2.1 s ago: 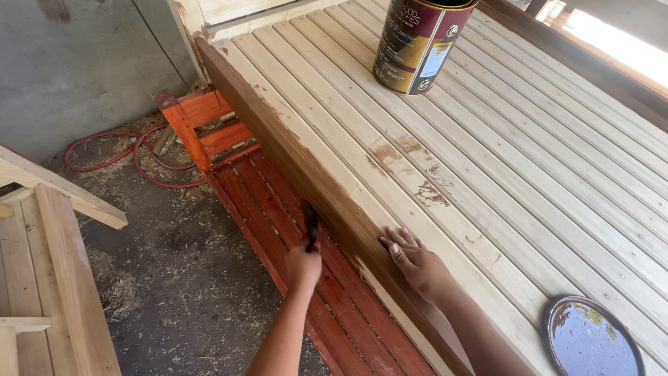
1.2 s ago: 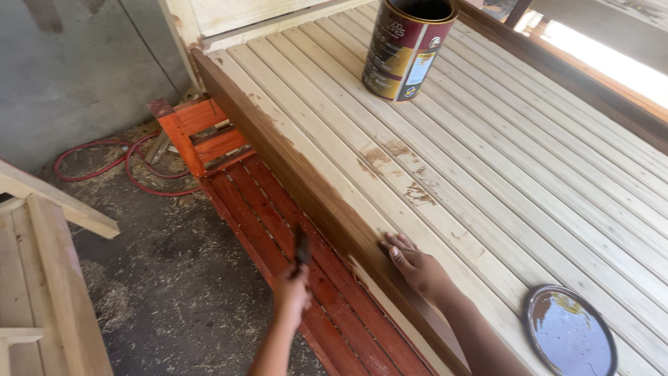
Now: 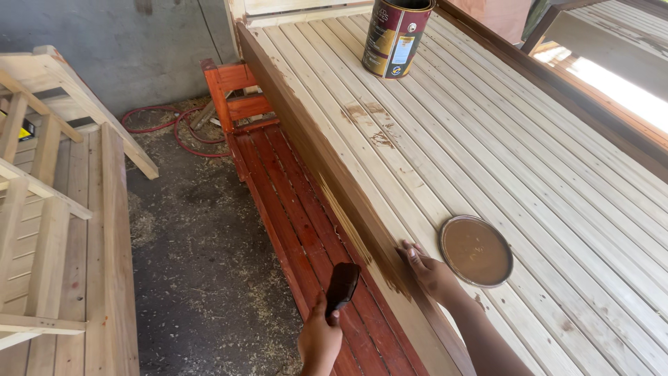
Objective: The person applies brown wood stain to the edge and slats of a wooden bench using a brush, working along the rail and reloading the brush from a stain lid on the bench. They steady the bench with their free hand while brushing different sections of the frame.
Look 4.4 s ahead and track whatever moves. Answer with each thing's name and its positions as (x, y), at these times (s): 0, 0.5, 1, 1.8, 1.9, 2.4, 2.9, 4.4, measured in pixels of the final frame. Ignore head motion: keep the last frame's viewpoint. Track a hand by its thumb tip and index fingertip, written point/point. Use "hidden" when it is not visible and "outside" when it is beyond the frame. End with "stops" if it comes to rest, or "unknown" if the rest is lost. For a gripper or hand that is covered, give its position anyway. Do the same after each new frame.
dark paintbrush with black and yellow handle: (340, 290) (338, 272) (372, 280) (321, 196) (328, 205) (343, 229) (315, 184) (324, 207)
left hand: (336, 308)/(322, 290) (351, 300)/(346, 287) (377, 315)/(371, 287) (325, 222)/(321, 208) (330, 233)/(328, 219) (337, 259)/(339, 240) (315, 208)/(315, 199) (328, 225)/(328, 219)
right hand: (411, 253)/(405, 246) (411, 251)/(405, 247) (406, 249)/(399, 244) (388, 230)/(384, 226) (382, 225)/(383, 222) (386, 220)/(383, 217) (383, 217)/(377, 214) (387, 229)/(380, 223)

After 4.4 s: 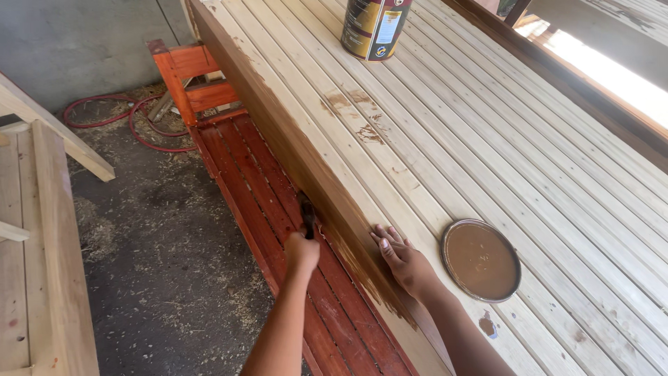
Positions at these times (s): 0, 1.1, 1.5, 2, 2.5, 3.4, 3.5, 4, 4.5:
dark paintbrush with black and yellow handle: (308, 216) (320, 231) (357, 277) (354, 273) (394, 337) (350, 312) (364, 326) outside (406, 330)
left hand: (313, 238)/(312, 230) (326, 268)/(325, 248) (359, 320)/(352, 289) (367, 303)/(354, 274) (405, 365)/(387, 339) (357, 339)/(352, 336) (366, 344)/(370, 345) outside (418, 370)/(414, 349)
right hand: (383, 244)/(373, 234) (385, 241)/(375, 235) (387, 246)/(376, 236) (442, 315)/(427, 298) (444, 323)/(428, 307) (455, 330)/(436, 315) (464, 341)/(444, 326) outside/(465, 358) outside/(461, 357)

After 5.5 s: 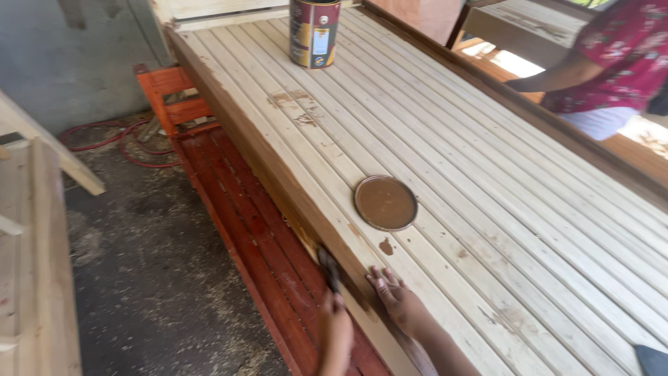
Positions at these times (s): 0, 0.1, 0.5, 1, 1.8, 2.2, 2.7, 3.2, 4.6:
dark paintbrush with black and yellow handle: (330, 273) (312, 250) (283, 253) (326, 272) (298, 239) (342, 298) (307, 256) (324, 287) (298, 246)
left hand: (339, 291)/(334, 278) (318, 271)/(314, 261) (297, 277)/(281, 259) (335, 307)/(324, 279) (301, 270)/(295, 248) (337, 342)/(334, 309) (317, 291)/(308, 272) (334, 322)/(335, 304) (303, 270)/(306, 262)
right hand: (380, 284)/(370, 275) (380, 285)/(371, 277) (374, 263)/(370, 262) (371, 266)/(370, 265) (368, 270)/(364, 264) (364, 271)/(359, 263) (364, 272)/(359, 262) (366, 271)/(360, 262) (369, 268)/(361, 266)

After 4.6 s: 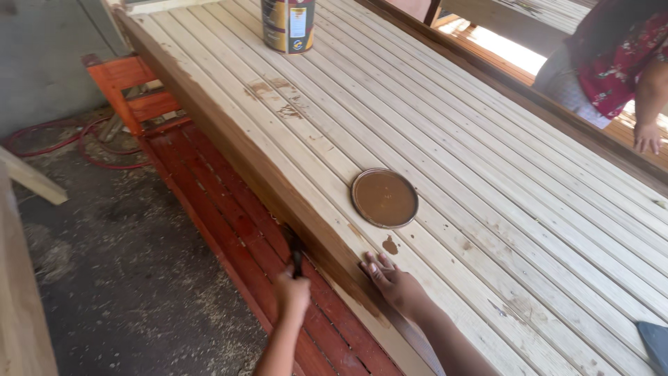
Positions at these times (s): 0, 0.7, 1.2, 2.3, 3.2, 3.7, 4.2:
dark paintbrush with black and yellow handle: (294, 251) (340, 298) (329, 287) (396, 205) (390, 218) (389, 202) (409, 206)
left hand: (303, 276)/(304, 266) (353, 328)/(349, 303) (336, 327)/(320, 296) (390, 218)/(384, 218) (376, 231)/(385, 231) (381, 219)/(375, 206) (396, 224)/(391, 216)
right hand: (374, 270)/(364, 267) (374, 276)/(364, 262) (375, 273)/(366, 260) (430, 289)/(441, 256) (423, 290)/(433, 258) (417, 291)/(430, 260) (424, 289)/(447, 256)

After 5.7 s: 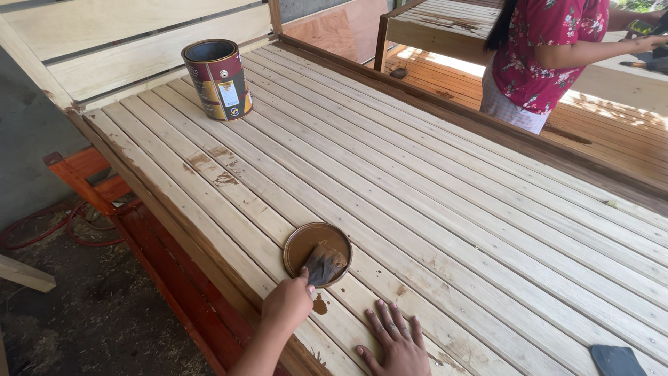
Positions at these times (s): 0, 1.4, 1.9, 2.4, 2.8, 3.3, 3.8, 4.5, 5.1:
dark paintbrush with black and yellow handle: (318, 269) (302, 257) (328, 267) (290, 266) outside outside (272, 373) outside outside
left hand: (308, 287)/(304, 269) (292, 266)/(296, 282) (319, 276)/(314, 289) (281, 275)/(291, 288) outside outside outside outside outside
right hand: (356, 348)/(370, 309) (358, 346)/(371, 309) (358, 346)/(371, 309) (362, 345)/(372, 306) (367, 352)/(374, 315) outside outside outside outside

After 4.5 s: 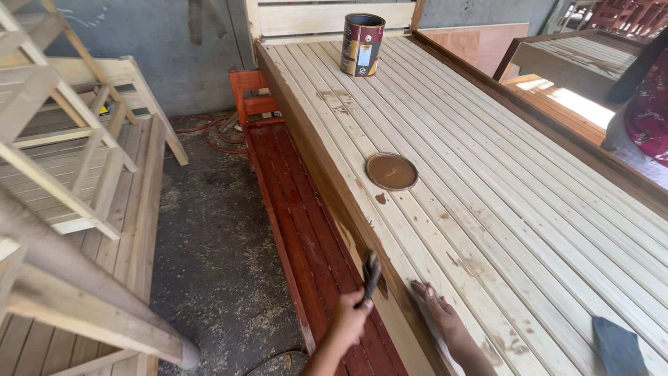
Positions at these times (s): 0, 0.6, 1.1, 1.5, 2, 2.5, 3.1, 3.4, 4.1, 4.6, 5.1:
dark paintbrush with black and yellow handle: (369, 280) (392, 375) (354, 265) (329, 217) (368, 291) (345, 309) (364, 292) (336, 232) (369, 304) (366, 293) (350, 262)
left hand: (372, 303)/(372, 297) outside/(391, 365) (357, 280)/(356, 274) (329, 230)/(334, 229) (368, 311)/(367, 297) (349, 334)/(342, 323) (370, 306)/(366, 293) (338, 245)/(342, 243) (364, 323)/(366, 317) (369, 308)/(365, 295) (353, 281)/(352, 273)
right hand: (430, 290)/(412, 285) (449, 317)/(434, 309) (401, 261)/(399, 247) (393, 260)/(392, 242) (390, 255)/(390, 241) (403, 269)/(396, 258) (407, 272)/(399, 263) (404, 275)/(398, 266) (406, 269)/(397, 262) stops

